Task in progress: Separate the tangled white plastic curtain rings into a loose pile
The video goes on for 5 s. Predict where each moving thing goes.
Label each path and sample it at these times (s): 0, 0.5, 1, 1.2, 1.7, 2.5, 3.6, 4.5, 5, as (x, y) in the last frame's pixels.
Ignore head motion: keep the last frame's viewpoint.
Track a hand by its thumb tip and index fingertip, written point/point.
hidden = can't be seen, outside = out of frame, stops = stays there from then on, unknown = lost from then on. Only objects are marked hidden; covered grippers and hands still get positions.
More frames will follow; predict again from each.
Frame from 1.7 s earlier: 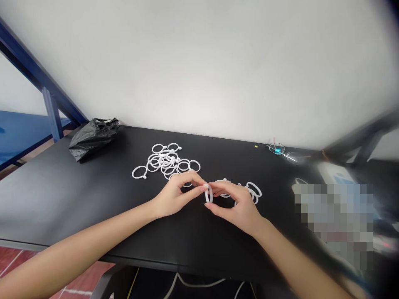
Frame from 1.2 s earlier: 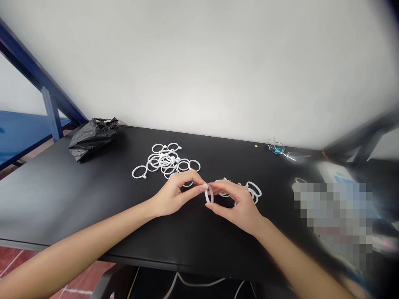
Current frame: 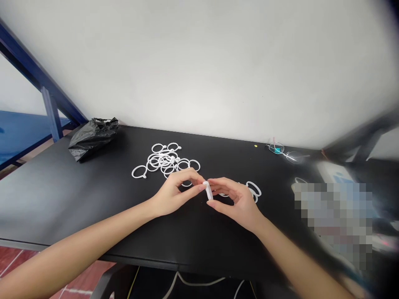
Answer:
white plastic curtain ring: (208, 191) (187, 176) (184, 169) hidden hidden hidden hidden hidden hidden
white plastic curtain ring: hidden (220, 187) (220, 187) (220, 188) (221, 186) (208, 185) (200, 191) (198, 193) (185, 172)
left hand: (205, 186)/(206, 188) (191, 174)/(194, 176) (186, 168)/(190, 171) (189, 171)/(191, 173) (194, 175)/(195, 180) (202, 188)/(204, 189) (210, 218)/(209, 181) (207, 198)/(204, 191) (194, 176)/(189, 166)
right hand: (208, 204)/(207, 183) (218, 187)/(217, 178) (220, 187)/(217, 183) (215, 191)/(215, 187) (221, 187)/(215, 188) (215, 194)/(211, 196) (215, 193)/(211, 194) (213, 196)/(209, 201) (214, 196)/(214, 189)

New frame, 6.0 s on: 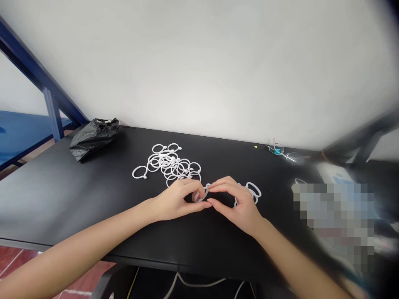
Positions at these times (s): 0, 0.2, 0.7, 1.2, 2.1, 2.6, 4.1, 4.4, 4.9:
white plastic curtain ring: (201, 194) (203, 190) (202, 192) (201, 189) (199, 190) (193, 175) hidden hidden hidden
white plastic curtain ring: (253, 189) (253, 189) (253, 189) (253, 189) (253, 189) (253, 189) (240, 187) (232, 184) (230, 181)
left hand: (208, 205)/(198, 202) (208, 192)/(201, 193) (202, 177)/(208, 181) (206, 200)/(208, 183) (205, 198)/(205, 186) (199, 181)/(196, 170) (200, 190)/(204, 193) (200, 191)/(204, 192) (201, 192)/(210, 188)
right hand: (210, 199)/(209, 194) (212, 198)/(208, 183) (214, 194)/(209, 190) (214, 194)/(208, 190) (218, 194)/(209, 194) (218, 189)/(212, 185) (230, 180)/(230, 174) (225, 185)/(221, 176) (226, 180)/(224, 178)

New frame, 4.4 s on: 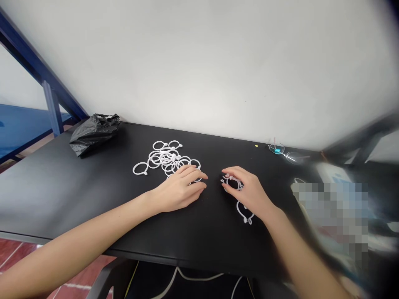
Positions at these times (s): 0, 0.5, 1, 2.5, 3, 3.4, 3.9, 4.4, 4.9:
white plastic curtain ring: (233, 182) (231, 178) (209, 188) (183, 165) hidden hidden hidden hidden hidden
white plastic curtain ring: hidden (227, 188) (227, 188) (227, 188) (227, 188) (221, 186) (218, 185) (205, 189) (200, 191)
left hand: (201, 188)/(205, 189) (202, 189)/(211, 185) (213, 197)/(215, 181) (188, 165)/(190, 159) (202, 189)/(205, 190) (203, 190)/(205, 192) (203, 191)/(214, 184) (211, 208)/(209, 188) (202, 195)/(201, 196)
right hand: (226, 183)/(221, 174) (227, 178)/(225, 175) (217, 187)/(216, 185) (231, 175)/(229, 169) (232, 181)/(224, 173) (224, 181)/(222, 176) (223, 179)/(222, 178) (215, 187)/(213, 186) (211, 194)/(208, 194)

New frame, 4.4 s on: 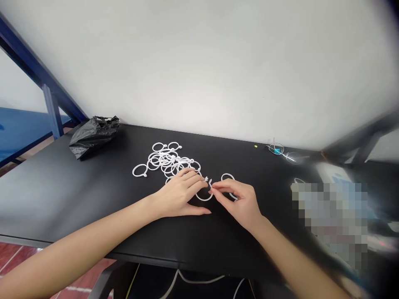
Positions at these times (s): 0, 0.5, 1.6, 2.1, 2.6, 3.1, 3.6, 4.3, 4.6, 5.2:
white plastic curtain ring: (204, 191) (200, 193) (197, 192) (194, 200) (194, 199) (195, 199) (184, 165) hidden hidden hidden
white plastic curtain ring: (228, 180) (228, 180) (228, 180) (228, 180) (228, 180) (228, 180) (228, 180) (226, 183) (220, 181) (215, 195)
left hand: (211, 210)/(209, 189) (201, 196)/(201, 198) (209, 200)/(203, 187) (206, 199)/(200, 196) (203, 196)/(198, 196) (200, 193)/(194, 199) (200, 181)/(190, 170) (201, 182)/(202, 181) (202, 186)/(208, 180) (210, 191)/(206, 193)
right hand: (214, 189)/(213, 188) (211, 195)/(208, 196) (210, 195)/(210, 195) (209, 200)/(202, 196) (209, 200)/(201, 195) (209, 200)/(201, 197) (217, 187)/(213, 183) (221, 186)/(211, 185) (220, 185)/(214, 187) (216, 189)/(217, 184)

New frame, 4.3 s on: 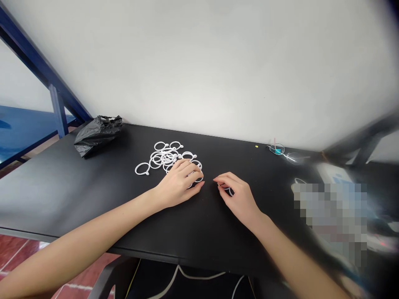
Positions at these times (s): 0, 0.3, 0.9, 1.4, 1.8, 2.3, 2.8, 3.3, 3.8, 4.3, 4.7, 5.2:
white plastic curtain ring: (227, 181) (221, 179) (215, 192) (208, 178) (199, 187) (197, 186) (197, 186) (188, 170) hidden hidden hidden hidden
white plastic curtain ring: hidden hidden hidden hidden (234, 188) (234, 188) (234, 187) (234, 187) (225, 185) (216, 180) (212, 184) (206, 182)
left hand: (202, 180)/(203, 180) (203, 184)/(209, 178) (211, 189)/(207, 191) (205, 175)/(205, 174) (212, 195)/(205, 186) (208, 190)/(203, 185) (210, 194)/(202, 185) (198, 179)/(196, 165) (200, 181)/(198, 169) (206, 189)/(211, 177) (207, 184)/(203, 191) (202, 173)/(199, 188)
right hand: (221, 184)/(212, 184) (220, 184)/(214, 185) (217, 187)/(218, 182) (217, 187)/(215, 184) (212, 194)/(206, 190) (214, 194)/(207, 189) (214, 193)/(209, 187) (224, 181)/(223, 183) (222, 186)/(216, 185) (220, 184)/(218, 184) (217, 190)/(215, 184) (218, 188)/(214, 183)

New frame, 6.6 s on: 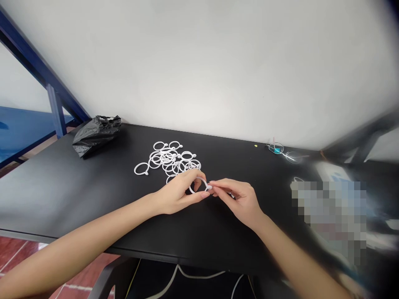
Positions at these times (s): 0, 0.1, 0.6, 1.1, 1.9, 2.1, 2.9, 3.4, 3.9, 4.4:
white plastic curtain ring: (198, 186) (197, 184) (192, 169) hidden hidden hidden hidden hidden hidden hidden
white plastic curtain ring: hidden hidden (219, 184) (215, 180) (203, 183) (203, 183) (202, 183) (204, 184) (204, 184) (198, 177)
left hand: (207, 192)/(205, 186) (207, 193)/(203, 183) (198, 179)/(201, 169) (200, 179)/(203, 175) (209, 193)/(208, 177) (209, 192)/(207, 175) (209, 194)/(207, 178) (208, 193)/(209, 176) (208, 194)/(209, 178) (202, 182)/(205, 170)
right hand: (216, 188)/(208, 185) (219, 183)/(213, 179) (215, 190)/(210, 183) (221, 185)/(218, 184) (217, 186)/(214, 187) (218, 186)/(214, 187) (218, 187)/(213, 190) (217, 188)/(213, 184) (217, 188)/(213, 190) (217, 185)/(212, 181)

